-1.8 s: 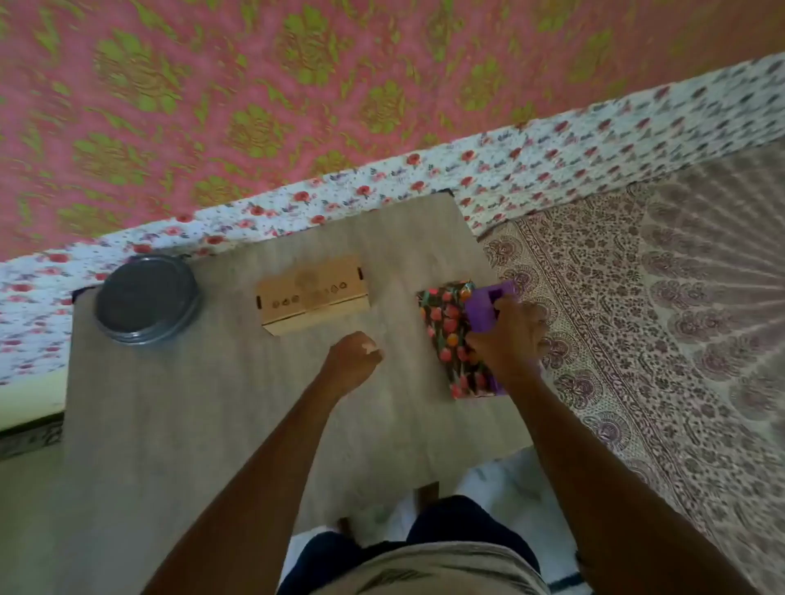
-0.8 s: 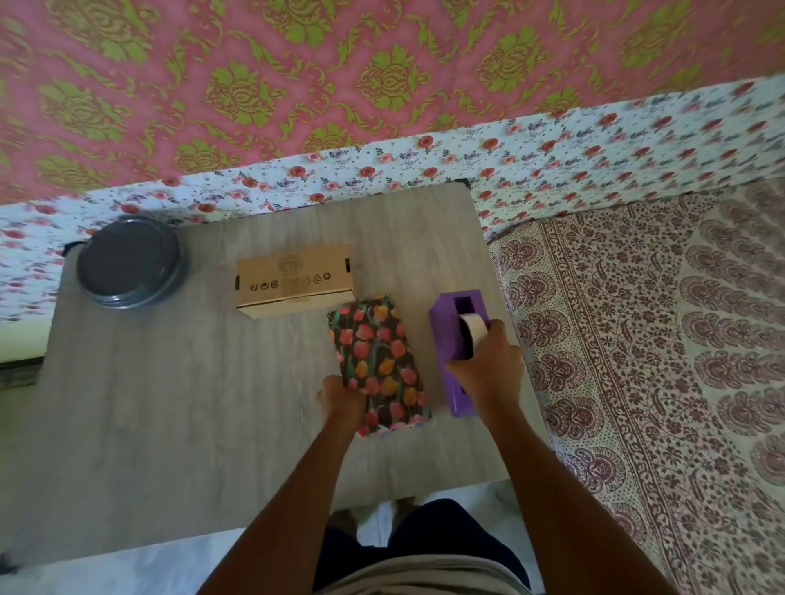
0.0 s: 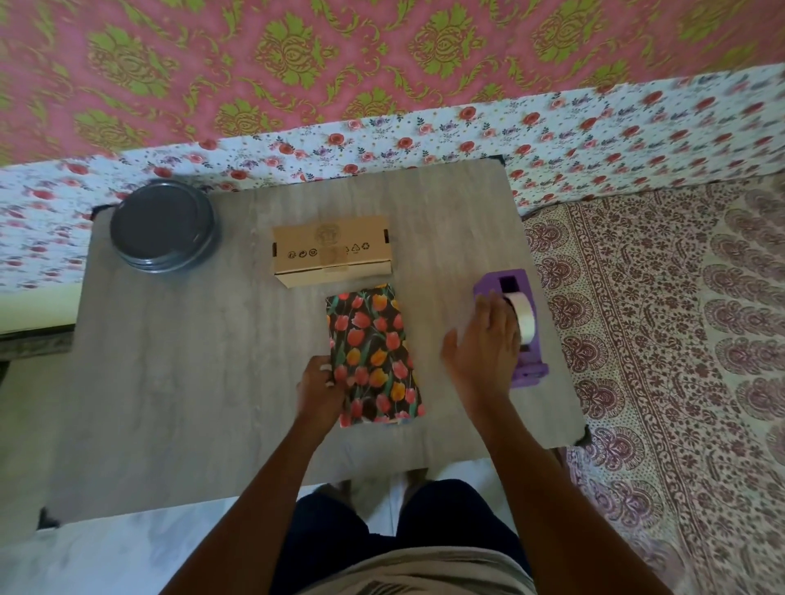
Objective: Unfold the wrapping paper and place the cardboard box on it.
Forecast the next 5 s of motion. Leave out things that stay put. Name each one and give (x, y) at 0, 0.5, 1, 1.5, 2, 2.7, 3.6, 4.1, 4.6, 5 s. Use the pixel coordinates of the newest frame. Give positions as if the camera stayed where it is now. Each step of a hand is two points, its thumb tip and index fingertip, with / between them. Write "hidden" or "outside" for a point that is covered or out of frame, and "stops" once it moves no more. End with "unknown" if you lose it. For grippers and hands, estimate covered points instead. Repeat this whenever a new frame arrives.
tulip-print wrapping paper: (373, 356) (308, 362) (315, 376) (317, 420) (297, 446) (283, 430) (272, 406) (280, 378) (276, 396) (269, 403)
left hand: (349, 372)/(339, 363) (295, 363)/(285, 346) (296, 371)/(285, 348) (294, 397)/(289, 384) (291, 440)/(290, 422) (294, 429)/(280, 406) (268, 382)/(262, 359) (241, 334)/(250, 339) (277, 374)/(251, 343) (234, 380)/(228, 383)
right hand: (455, 335)/(482, 303) (343, 336)/(348, 322) (340, 343)/(350, 321) (344, 397)/(348, 402) (321, 414)/(318, 407) (310, 403)/(302, 403) (316, 384)/(317, 387) (314, 358)/(328, 372) (293, 389)/(318, 358) (297, 391)/(321, 359)

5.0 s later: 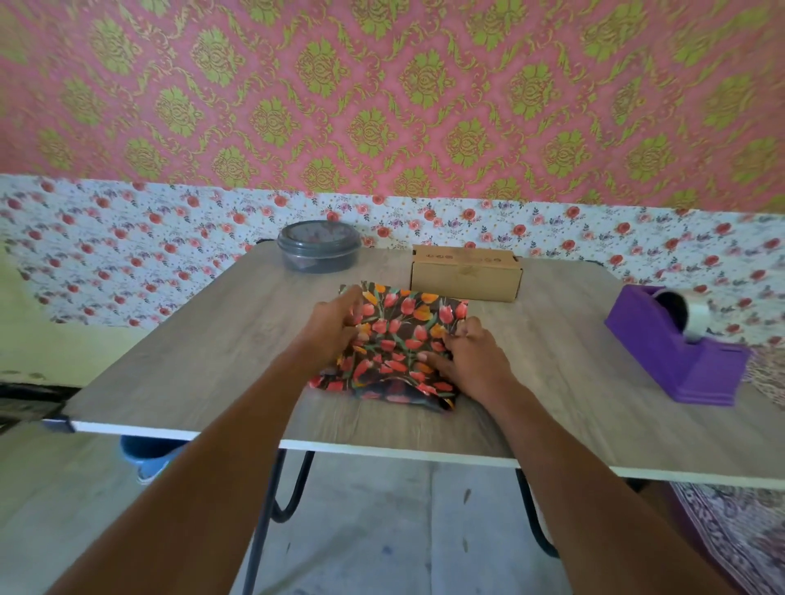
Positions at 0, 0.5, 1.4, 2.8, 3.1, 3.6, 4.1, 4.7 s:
tulip-print wrapping paper: (392, 345) (389, 350) (385, 346) (422, 375) (427, 378) (399, 319) (414, 369) (416, 373)
left hand: (353, 328)/(356, 313) (382, 316)/(354, 330) (345, 281)/(341, 283) (364, 295)/(393, 279) (373, 276)/(384, 275) (293, 298)/(291, 301) (296, 292)/(294, 296) (330, 321)/(301, 301)
right hand: (418, 354)/(443, 342) (430, 350)/(439, 346) (436, 322)/(428, 331) (425, 278)/(413, 253) (424, 271)/(424, 269) (510, 276)/(514, 263) (524, 300)/(517, 319) (506, 334)/(530, 338)

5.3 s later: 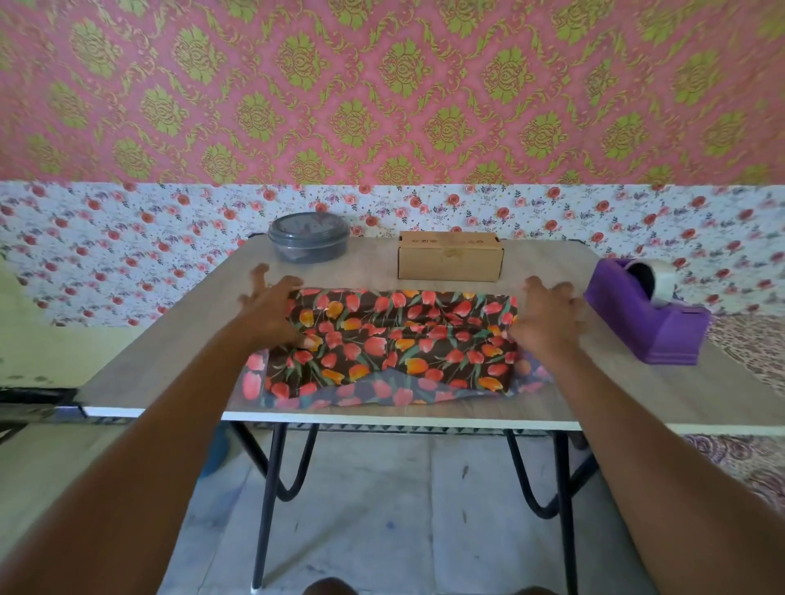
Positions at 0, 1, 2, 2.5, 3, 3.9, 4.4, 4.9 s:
tulip-print wrapping paper: (399, 347) (392, 353) (418, 338) (403, 341) (408, 322) (402, 339) (410, 357) (416, 358)
brown cardboard box: (450, 256) (450, 256) (450, 256) (446, 235) (473, 229) (533, 217) (467, 273) (443, 315)
left hand: (305, 347)/(298, 289) (317, 362)/(320, 345) (346, 288)/(343, 287) (337, 265)/(324, 261) (341, 221)/(327, 223) (421, 327)/(416, 313) (458, 375)/(450, 340) (393, 362)/(374, 333)
right hand: (518, 334)/(524, 296) (514, 359)/(505, 339) (548, 269)/(540, 263) (477, 270)/(471, 219) (493, 250)/(495, 234) (526, 238)/(576, 213) (495, 277)/(516, 245) (476, 328)/(489, 290)

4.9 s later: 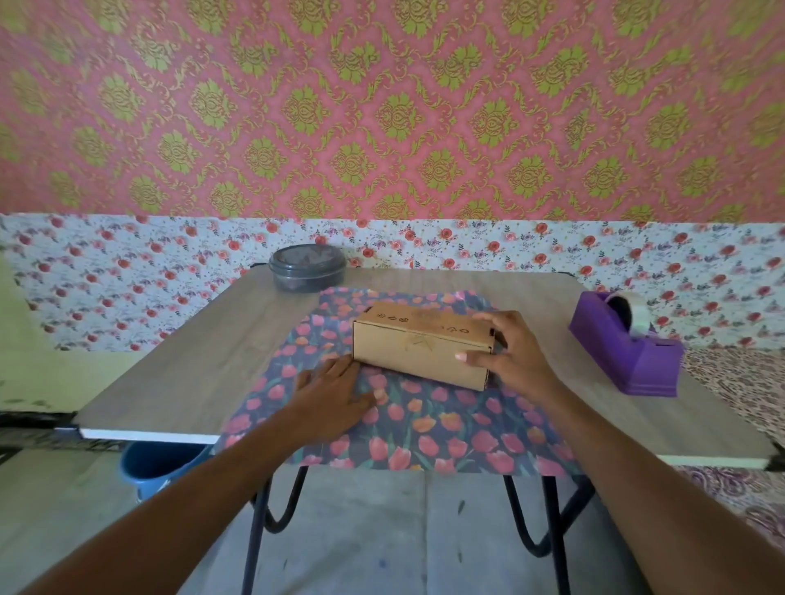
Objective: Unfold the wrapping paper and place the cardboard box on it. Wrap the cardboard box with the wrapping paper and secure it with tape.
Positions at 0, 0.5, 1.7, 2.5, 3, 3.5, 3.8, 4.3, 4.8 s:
tulip-print wrapping paper: (402, 386) (407, 378) (407, 380) (401, 372) (405, 367) (396, 378) (393, 381) (382, 384) (389, 379)
brown cardboard box: (424, 345) (421, 327) (402, 340) stops
left hand: (380, 390)/(364, 361) (384, 380)/(372, 355) (336, 295)/(326, 299) (331, 288)/(329, 271) (307, 265)/(307, 260) (288, 262)/(306, 266) (285, 283)/(299, 283) (278, 292)/(292, 296) (321, 305)/(305, 299)
right hand: (460, 358)/(473, 321) (456, 340)/(465, 303) (475, 301)/(487, 292) (484, 265)/(494, 260) (505, 268)/(508, 251) (483, 311)/(476, 310) (375, 300)/(400, 305) (361, 310)/(362, 296) (363, 309)/(363, 297)

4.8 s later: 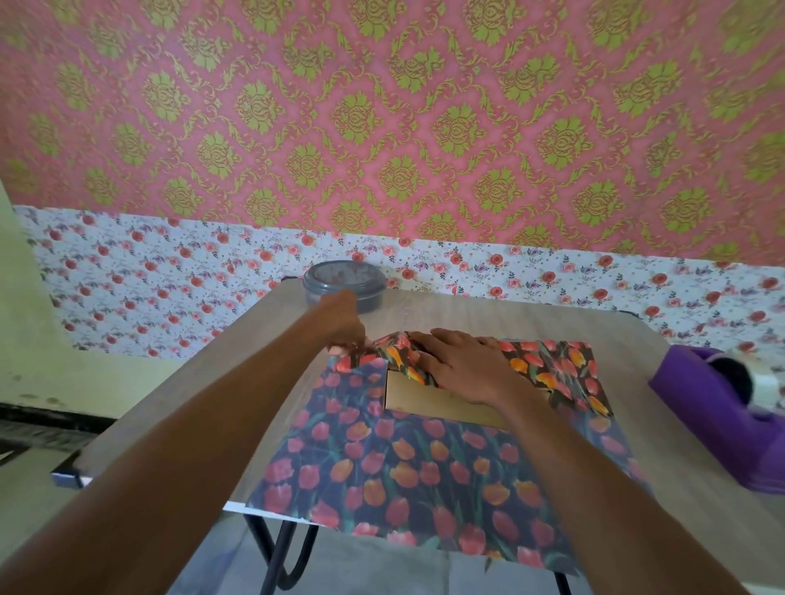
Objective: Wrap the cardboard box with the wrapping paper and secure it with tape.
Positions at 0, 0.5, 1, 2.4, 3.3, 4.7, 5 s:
left hand: (365, 338)/(349, 331) (344, 328)/(340, 324) (337, 313)/(335, 323) (331, 333)/(308, 330) (321, 353)/(341, 343) (323, 336)/(340, 334) (318, 345)/(330, 340)

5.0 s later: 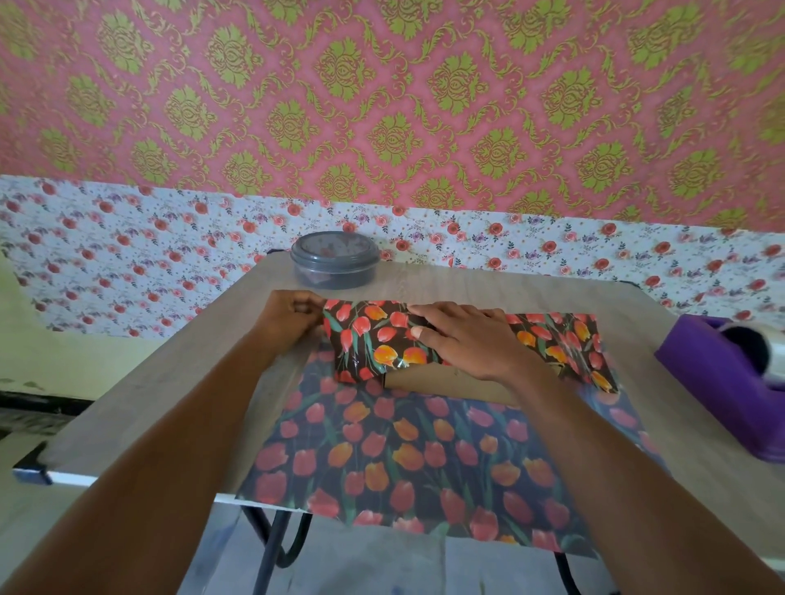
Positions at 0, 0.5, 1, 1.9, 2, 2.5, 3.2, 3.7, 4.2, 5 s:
tulip-print wrapping paper: (442, 415) (442, 415) (474, 425) (484, 425) (483, 425) (481, 423) (476, 422) (475, 421) (470, 421) (487, 428)
left hand: (310, 321)/(322, 315) (298, 308)/(313, 312) (458, 378)/(457, 326) (399, 374)/(417, 363) (400, 378)/(421, 366) (400, 381)/(406, 374) (387, 397)/(408, 378) (369, 396)/(397, 365) (350, 392)/(372, 344) (463, 343)/(466, 304)
right hand: (418, 326)/(412, 305) (418, 326)/(411, 305) (510, 299)/(502, 284) (551, 415)/(565, 360) (557, 410)/(573, 350) (572, 419)/(569, 395) (607, 439)/(583, 406) (605, 435)/(603, 399) (599, 428)/(626, 393) (548, 373)/(550, 327)

